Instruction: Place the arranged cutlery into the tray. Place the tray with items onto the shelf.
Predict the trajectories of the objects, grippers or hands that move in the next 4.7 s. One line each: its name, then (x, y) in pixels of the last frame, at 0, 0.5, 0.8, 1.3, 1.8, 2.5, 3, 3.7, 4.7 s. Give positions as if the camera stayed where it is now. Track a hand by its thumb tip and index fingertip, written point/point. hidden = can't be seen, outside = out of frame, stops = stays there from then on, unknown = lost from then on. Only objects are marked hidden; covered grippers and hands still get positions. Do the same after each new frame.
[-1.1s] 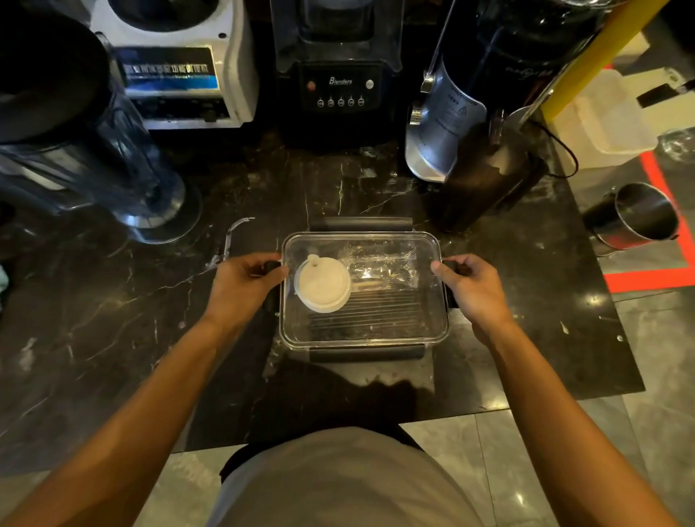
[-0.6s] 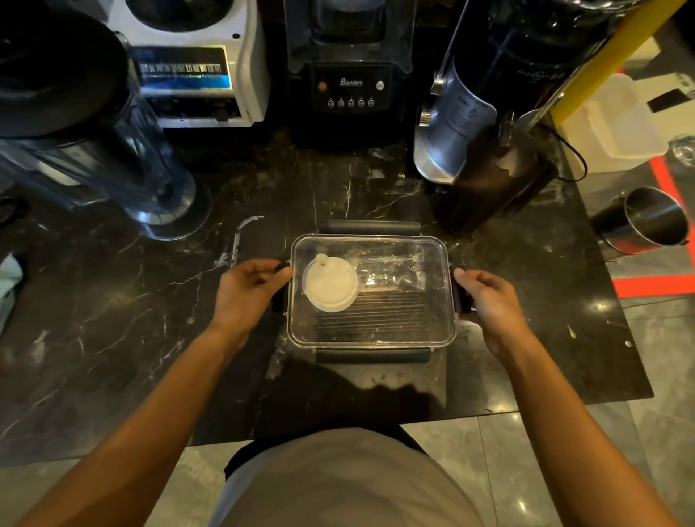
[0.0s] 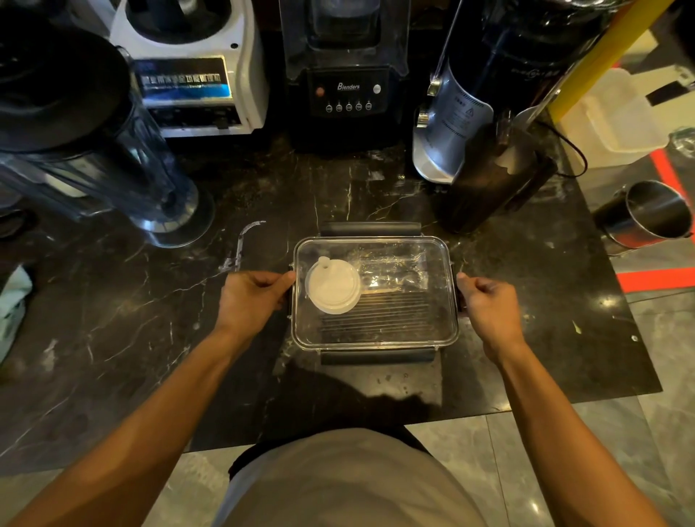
clear lidded plastic container with black clips: (375, 292) (370, 293) (374, 293) (374, 294) (373, 293) (373, 291) (376, 244) outside hidden
left hand: (294, 274)/(296, 279) (373, 266)/(370, 234) (380, 266)/(373, 232) (378, 263)/(375, 231) (333, 289)/(301, 247) (315, 328)/(314, 312) (300, 279)/(303, 263) outside unknown
right hand: (460, 274)/(450, 293) (385, 343)/(407, 281) (390, 362)/(408, 293) (396, 353)/(410, 297) (436, 305)/(455, 286) (440, 318)/(433, 309) (456, 267)/(446, 265) outside unknown

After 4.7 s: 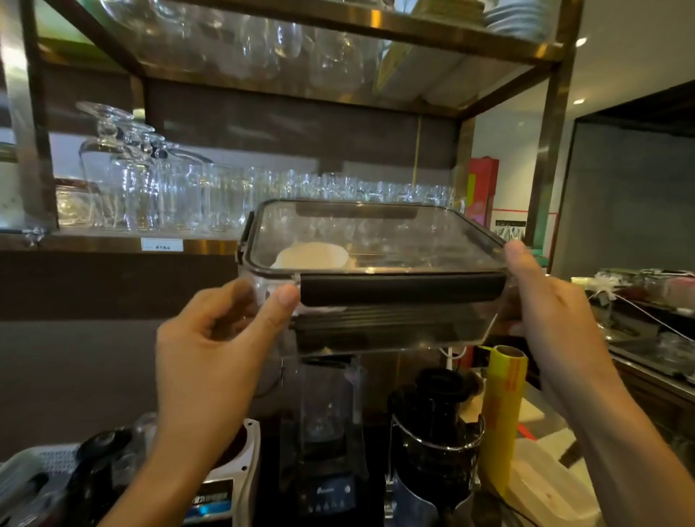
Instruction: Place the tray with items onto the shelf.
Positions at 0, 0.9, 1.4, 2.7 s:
clear lidded plastic container with black clips: (377, 277) (441, 203) (440, 215) (431, 217)
left hand: (280, 298)/(278, 286) (393, 190)/(370, 191) (396, 208)/(372, 199) (393, 226)/(371, 206)
right hand: (524, 242)/(466, 272) (528, 164)/(497, 197) (510, 190)/(493, 208) (488, 227)/(488, 222)

